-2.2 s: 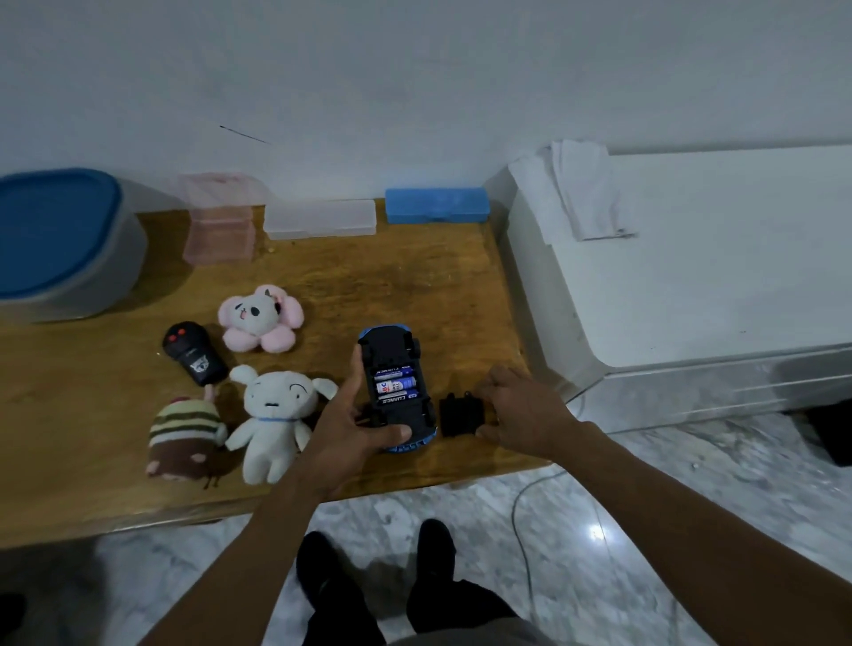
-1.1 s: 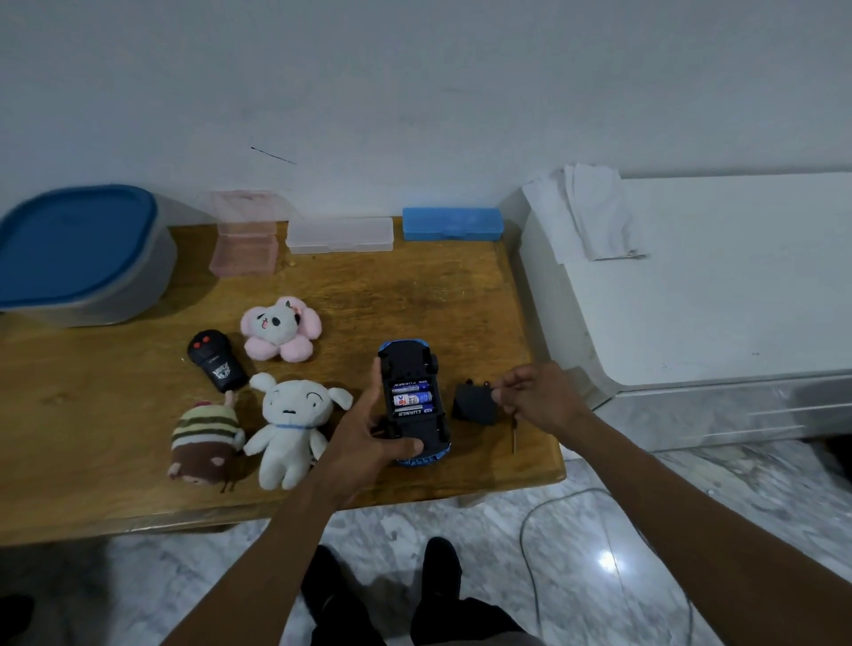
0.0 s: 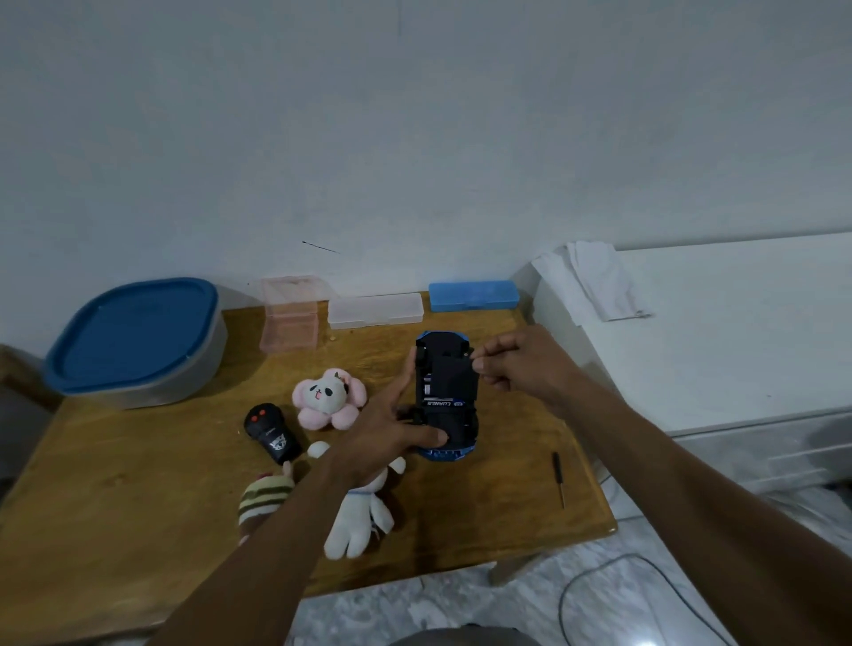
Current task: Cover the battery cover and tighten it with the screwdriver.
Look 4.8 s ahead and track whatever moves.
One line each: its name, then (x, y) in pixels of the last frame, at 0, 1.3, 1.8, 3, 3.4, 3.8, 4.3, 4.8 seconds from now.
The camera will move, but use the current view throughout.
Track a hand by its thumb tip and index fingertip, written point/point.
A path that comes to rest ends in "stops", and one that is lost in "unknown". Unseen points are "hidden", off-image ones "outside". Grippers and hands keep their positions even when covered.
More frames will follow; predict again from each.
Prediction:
blue toy car: (446, 396) (437, 397) (442, 396) (496, 441) (501, 451) (496, 438) (484, 388) (462, 366)
black battery cover: (454, 377) (435, 387) (440, 388) (496, 436) (501, 446) (496, 433) (486, 380) (463, 357)
small black screwdriver: (558, 477) (558, 477) (558, 477) (561, 479) (558, 457) (552, 439) (525, 329) (490, 309)
left hand: (448, 441)/(420, 345) (436, 442)/(408, 346) (444, 434)/(413, 344) (488, 450)/(467, 393) (493, 461)/(470, 405) (490, 449)/(465, 391) (475, 394)/(458, 332) (453, 374)/(434, 311)
right hand: (477, 364)/(473, 362) (455, 373)/(453, 370) (457, 375)/(460, 372) (566, 450)/(561, 453) (564, 465)/(564, 465) (545, 430)/(550, 412) (527, 323)/(538, 305) (499, 301)/(510, 293)

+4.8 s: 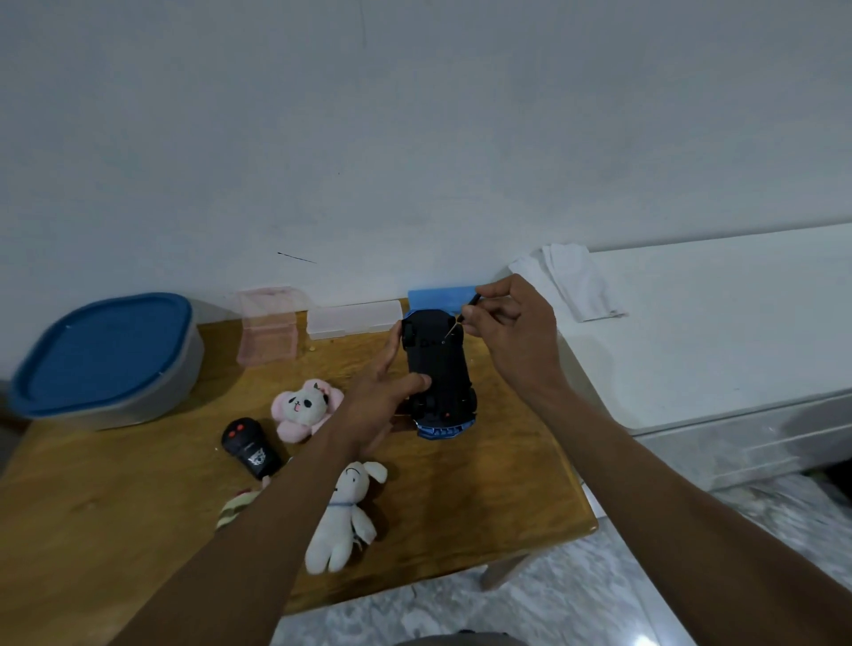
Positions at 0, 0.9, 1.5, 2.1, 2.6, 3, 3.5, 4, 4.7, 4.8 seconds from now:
blue toy car: (438, 373) (438, 390) (448, 394) (448, 396) stops
black battery cover: (438, 364) (438, 380) (448, 384) (448, 385) stops
small black screwdriver: (461, 316) (457, 338) (468, 330) (462, 327) (455, 330) stops
left hand: (429, 381)/(409, 320) (431, 394)/(411, 331) (439, 399)/(418, 337) (439, 403)/(416, 339) (435, 405)/(414, 341) stops
right hand: (470, 308)/(481, 300) (463, 317)/(467, 317) (461, 323)/(462, 310) (453, 324)/(455, 313) (449, 326)/(453, 320) (452, 326)/(456, 322) stops

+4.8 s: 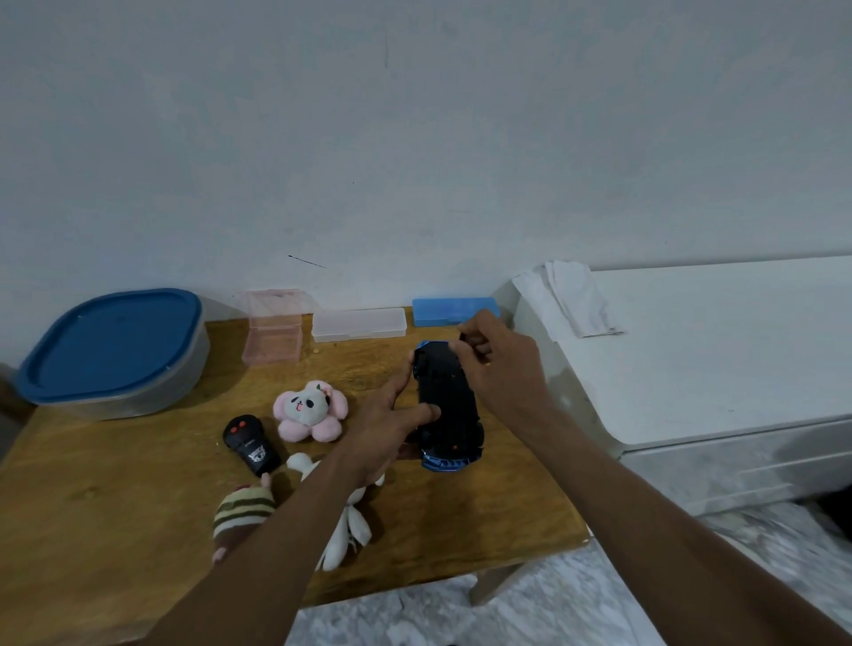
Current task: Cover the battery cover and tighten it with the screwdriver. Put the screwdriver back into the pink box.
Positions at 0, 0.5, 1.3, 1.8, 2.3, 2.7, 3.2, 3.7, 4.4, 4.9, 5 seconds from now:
blue toy car: (447, 405) (450, 406) (450, 428) (451, 466) (438, 454) (451, 446) (438, 453) (442, 459) (442, 459) hidden hidden
black battery cover: (447, 396) (450, 397) (454, 420) (454, 458) hidden hidden hidden hidden hidden hidden hidden
small black screwdriver: (462, 340) (463, 338) (495, 341) (531, 379) (545, 385) (556, 390) (554, 394) (526, 373) (325, 308) (248, 291) (245, 291)
left hand: (439, 410)/(417, 350) (441, 411)/(421, 351) (447, 432)/(449, 429) (452, 460)/(462, 451) (462, 448)/(425, 422) (479, 452)/(426, 407) (468, 456)/(413, 416) (442, 411)/(394, 397) (272, 370)/(244, 341) (227, 334)/(230, 337) unknown
right hand: (455, 338)/(464, 334) (458, 338)/(457, 327) (488, 336)/(492, 322) (509, 374)/(510, 360) (519, 382)/(520, 368) (529, 388)/(530, 375) (529, 399)/(528, 382) (502, 378)/(503, 373) (328, 321)/(332, 316) (270, 314)/(275, 310) (268, 314)/(273, 310)

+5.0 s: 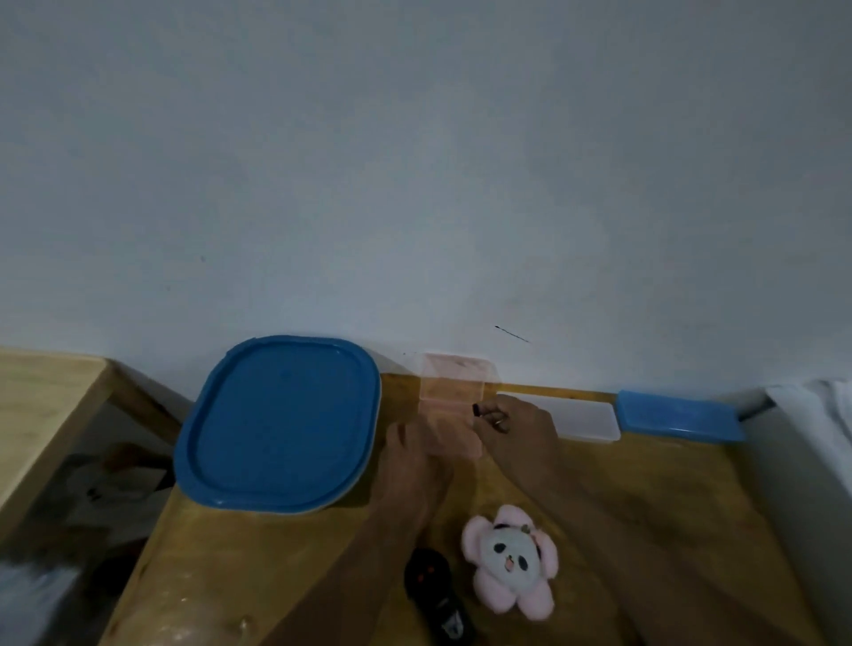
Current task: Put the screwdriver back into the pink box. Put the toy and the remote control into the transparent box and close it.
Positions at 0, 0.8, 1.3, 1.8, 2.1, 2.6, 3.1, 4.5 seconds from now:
small black screwdriver: (478, 412) (437, 429) (444, 424) stops
right hand: (473, 418)/(476, 409) (445, 428)/(440, 432) (473, 384)/(476, 372) (480, 444)/(471, 423) (472, 435)/(469, 428) (475, 429)/(468, 415) (475, 427)/(470, 412) (345, 395)/(373, 392)

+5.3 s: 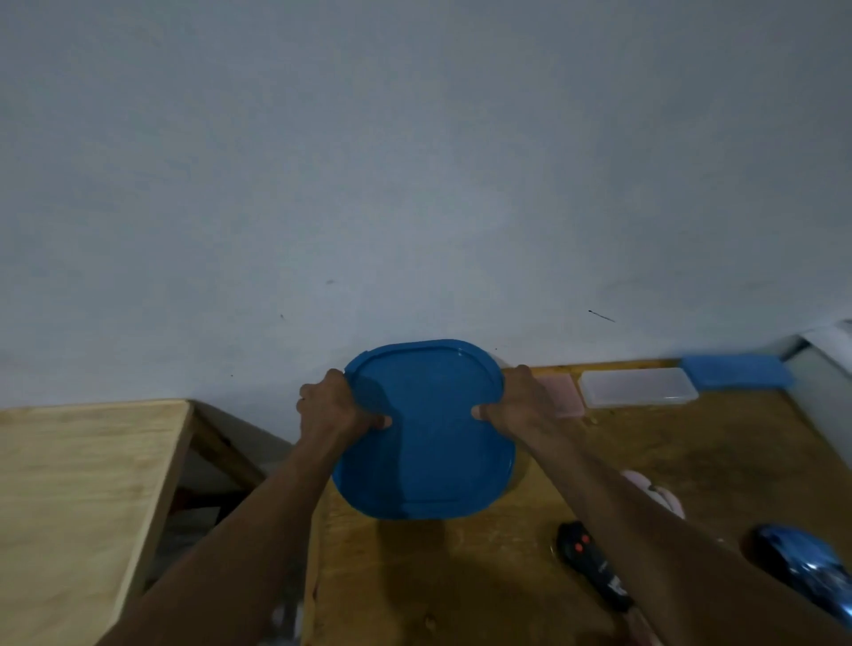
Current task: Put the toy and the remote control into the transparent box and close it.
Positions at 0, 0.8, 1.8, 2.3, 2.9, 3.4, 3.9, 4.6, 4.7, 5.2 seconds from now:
blue container lid: (425, 429) (423, 423) (464, 494) outside outside outside stops
black remote control: (592, 563) (592, 563) (592, 563) (592, 563) (592, 563) (592, 563) (592, 563) (609, 559) (599, 551) (578, 521)
pink flower plush toy: (654, 497) (654, 497) (654, 497) (654, 497) (654, 497) (654, 497) (654, 497) (646, 521) (637, 518) (626, 501)
left hand: (397, 422)/(346, 390) (410, 411)/(350, 349) (412, 514)/(367, 446) outside outside outside/(408, 592) (662, 560)/(628, 480) (646, 567)/(586, 500) (642, 566)/(577, 501) (608, 551)/(573, 488)
right hand: (467, 408)/(495, 385) (470, 407)/(497, 385) (551, 472)/(555, 439) outside/(567, 629) outside/(530, 630) (579, 618)/(578, 589) (704, 545)/(699, 494) (656, 530)/(637, 470) (643, 539)/(621, 473) (628, 517)/(610, 468)

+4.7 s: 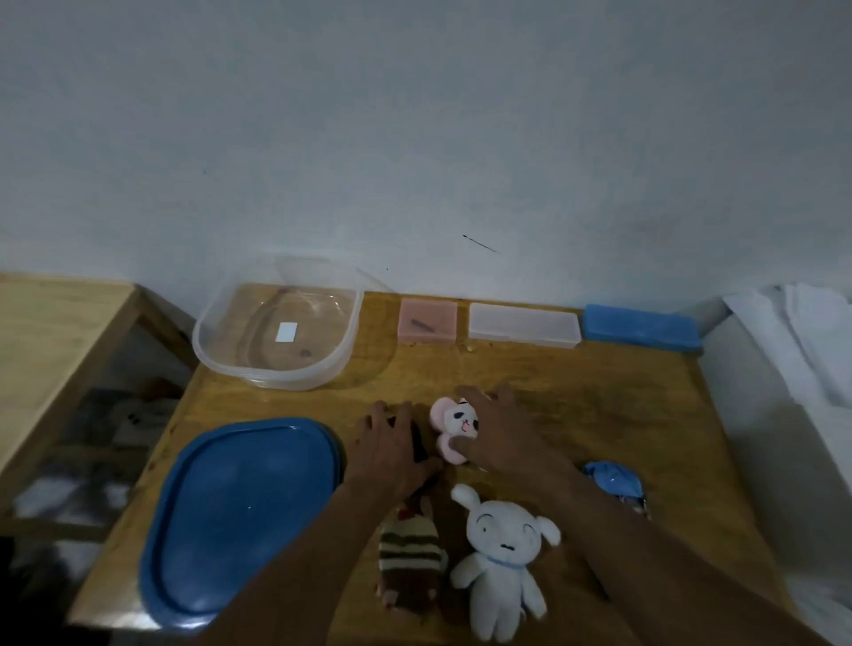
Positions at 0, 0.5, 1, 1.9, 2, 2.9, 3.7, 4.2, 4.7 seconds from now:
black remote control: (415, 446) (413, 423) (405, 396) (229, 300) (230, 299) (283, 300) (270, 313) (262, 322) (262, 322)
pink flower plush toy: (461, 426) (467, 418) (473, 402) (299, 308) (290, 312) (315, 312) stops
left hand: (441, 460)/(408, 402) (426, 449)/(417, 395) (423, 421)/(410, 366) (238, 327)/(230, 269) (234, 324)/(233, 270) (290, 306)/(281, 282) (270, 312)/(266, 277) (377, 464)/(366, 413) (436, 607)/(433, 511)
right hand: (449, 438)/(457, 386) (455, 426)/(460, 387) (464, 415)/(468, 374) (286, 318)/(290, 281) (276, 323)/(283, 286) (301, 318)/(321, 289) (305, 305)/(320, 283) (415, 453)/(433, 415) (467, 580)/(479, 502)

